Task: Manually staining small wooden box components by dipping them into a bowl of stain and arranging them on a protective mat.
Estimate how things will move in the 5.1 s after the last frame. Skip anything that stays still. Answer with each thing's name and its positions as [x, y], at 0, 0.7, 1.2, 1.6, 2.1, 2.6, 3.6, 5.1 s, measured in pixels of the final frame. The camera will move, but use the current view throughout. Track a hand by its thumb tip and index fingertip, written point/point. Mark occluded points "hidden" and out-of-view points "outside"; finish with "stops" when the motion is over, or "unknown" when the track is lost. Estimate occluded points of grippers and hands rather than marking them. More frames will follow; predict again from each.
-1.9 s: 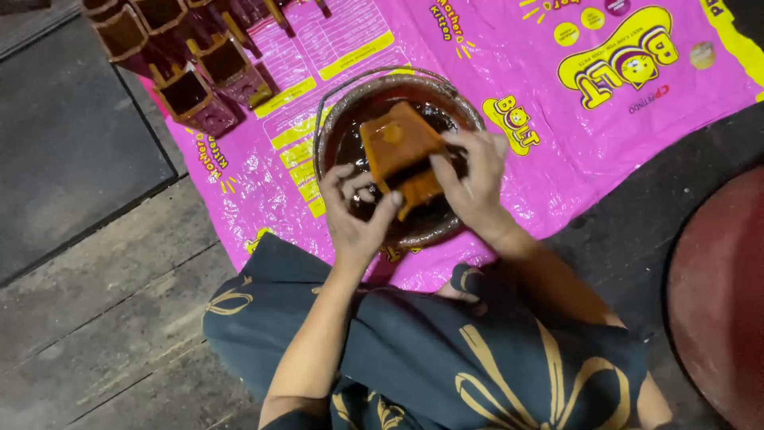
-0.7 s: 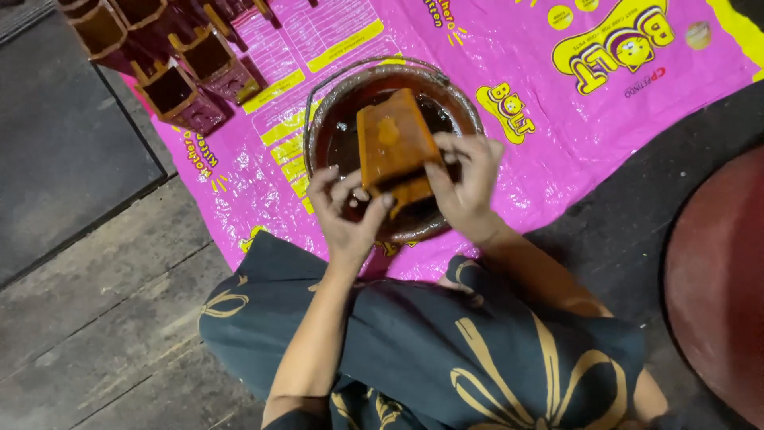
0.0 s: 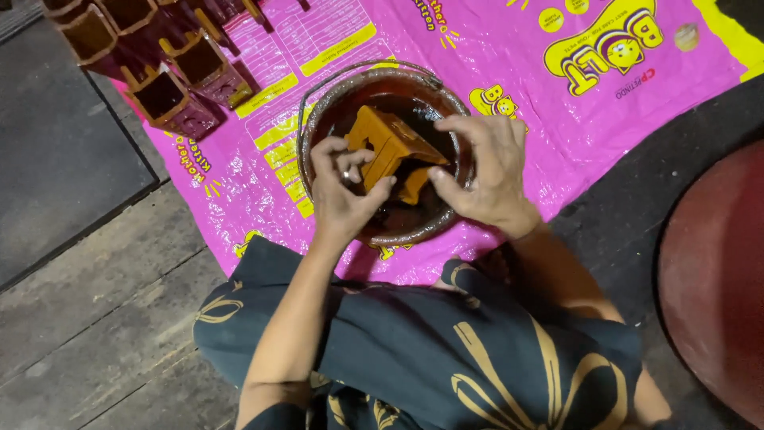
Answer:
small wooden box with handle: [392, 150] [411, 166] [395, 148] [396, 145] [396, 149] [394, 159] [390, 172] [238, 26]
left hand: [391, 180]/[345, 147] [400, 156]/[354, 109] [404, 190]/[345, 166] [388, 181]/[336, 164] [375, 168]/[331, 150] [387, 183]/[336, 148] [386, 195]/[345, 161] [239, 202]/[210, 192]
right hand: [427, 171]/[443, 123] [417, 151]/[389, 107] [425, 136]/[454, 85] [416, 134]/[436, 90] [423, 130]/[446, 96] [436, 143]/[460, 112] [434, 155]/[455, 129] outside

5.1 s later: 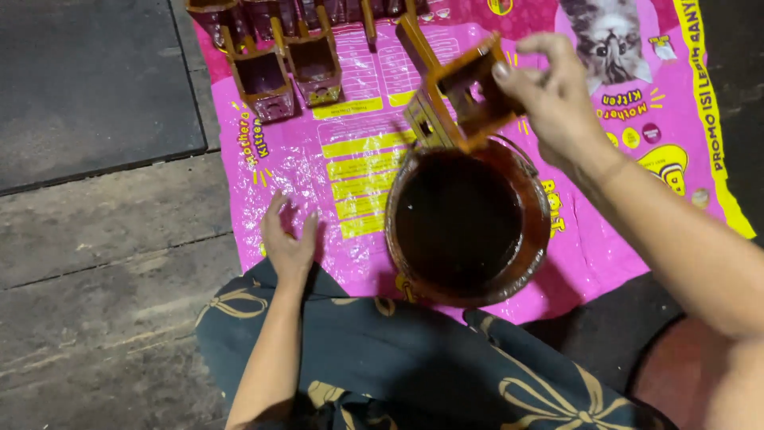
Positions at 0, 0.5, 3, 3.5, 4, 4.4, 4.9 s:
small wooden box with handle: [463, 96] [372, 54] [367, 71] stops
small wooden box with handle: hidden hidden hidden hidden hidden [638, 324] [512, 270]
left hand: [314, 215]/[285, 194] [300, 191]/[276, 180] [306, 217]/[292, 212] [307, 222]/[294, 217] [334, 238]/[317, 227] [545, 357]/[543, 278] [505, 315]/[472, 231]
right hand: [500, 72]/[520, 51] [396, 42]/[407, 29] unknown

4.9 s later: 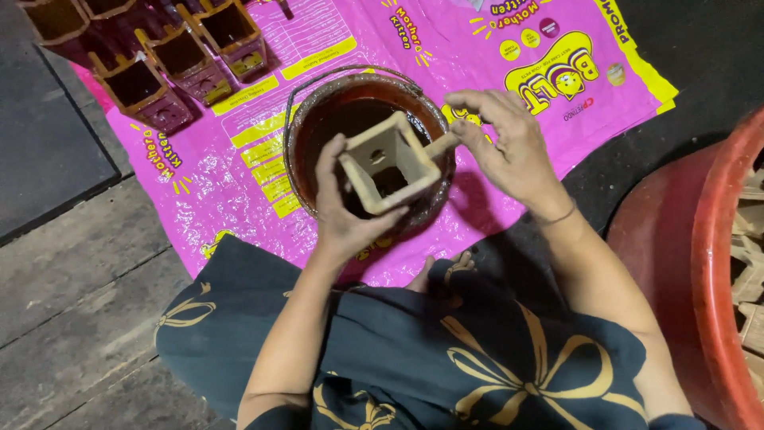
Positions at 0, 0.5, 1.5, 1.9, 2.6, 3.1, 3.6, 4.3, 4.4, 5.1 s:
small wooden box with handle: [388, 162] [379, 154] [363, 157] [368, 150] [361, 123] [362, 124] [373, 148] [384, 129] [388, 120] [392, 132]
left hand: [405, 210]/[336, 137] [364, 191]/[288, 140] [302, 204]/[277, 194] [312, 186]/[290, 172] [336, 139]/[306, 151] [348, 141]/[310, 151] [358, 163]/[316, 153] [368, 149]/[319, 142] [369, 145]/[317, 137] [377, 169]/[326, 149]
right hand: [453, 121]/[445, 99] [433, 141]/[434, 124] [377, 160]/[376, 145] [383, 153]/[390, 140] [401, 164]/[414, 155] [394, 182]/[405, 171] [423, 150]/[430, 142] [412, 120]/[426, 94] [418, 111]/[430, 83] [429, 133]/[463, 108]

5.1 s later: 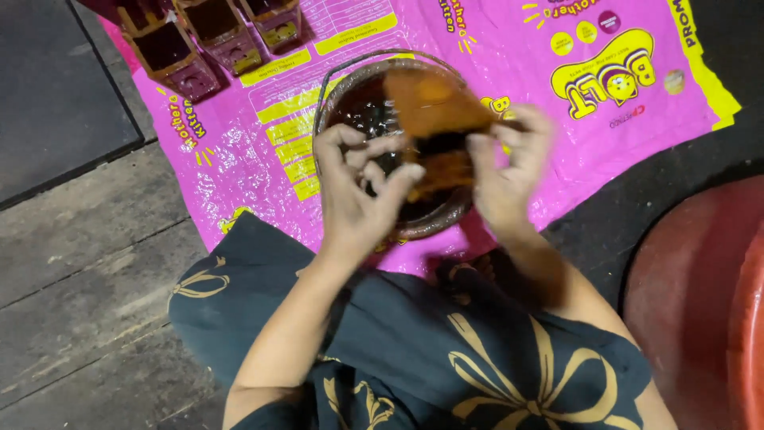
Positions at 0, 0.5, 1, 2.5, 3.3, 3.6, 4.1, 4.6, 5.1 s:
small wooden box with handle: [437, 129] [423, 146] [436, 143] [431, 136] [431, 134] [430, 143] [433, 141] [432, 147] [354, 79]
left hand: [416, 170]/[363, 142] [401, 179]/[359, 150] [415, 181]/[377, 153] [414, 185]/[378, 158] [415, 179]/[374, 145] [415, 188]/[376, 154] [416, 194]/[379, 164] [413, 192]/[378, 165] [319, 113]/[262, 87]
right hand: [475, 133]/[519, 109] [448, 149]/[477, 127] [463, 146]/[498, 128] [465, 155]/[494, 140] [466, 145]/[497, 134] [464, 154]/[497, 141] [474, 160]/[497, 148] [468, 158]/[493, 151] [538, 104]/[541, 76]

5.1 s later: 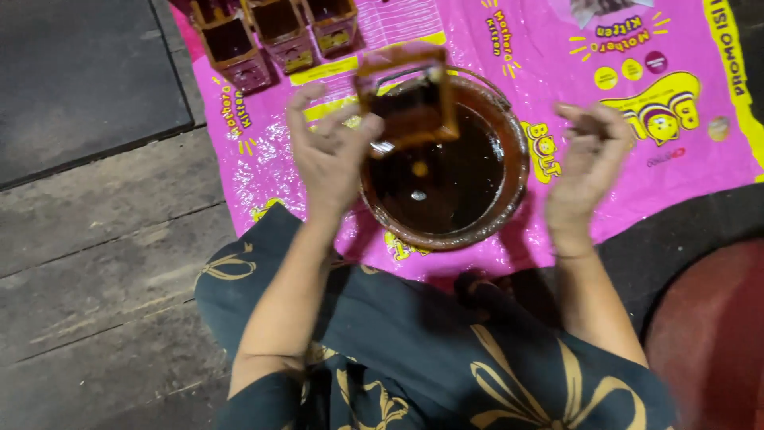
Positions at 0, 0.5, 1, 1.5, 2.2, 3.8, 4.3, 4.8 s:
small wooden box with handle: [408, 96] [257, 111] [253, 100] stops
small wooden box with handle: hidden hidden hidden hidden hidden hidden [756, 198] [455, 169]
left hand: [375, 122]/[326, 93] [242, 123]/[231, 119] [238, 109]/[230, 109] [239, 109]/[232, 109] [236, 108]/[230, 109] [244, 181]/[227, 175] [260, 190]/[248, 185] [266, 183]/[251, 181]
right hand: [586, 138]/[592, 112] [650, 165]/[657, 159] [617, 169]/[624, 163] [606, 176]/[612, 169] [630, 196]/[636, 190] unknown

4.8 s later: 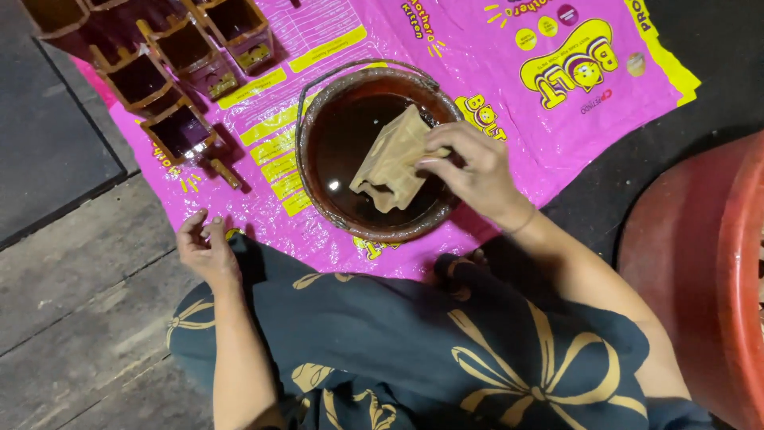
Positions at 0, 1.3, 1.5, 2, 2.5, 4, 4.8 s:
small wooden box with handle: [394, 160] [386, 151] [384, 147] [381, 134] [388, 133] [415, 125] [409, 151]
left hand: [216, 217]/[200, 218] [237, 193]/[215, 191] [301, 166]/[283, 154] [348, 125]/[320, 130] [365, 144]/[320, 137] [393, 150]/[337, 143] [397, 200]/[348, 177]
right hand: [416, 160]/[429, 150] [387, 166]/[392, 165] [403, 176]/[404, 177] [403, 197]/[409, 199] [404, 212]/[405, 214] [447, 120]/[457, 84] [437, 168]/[479, 140]

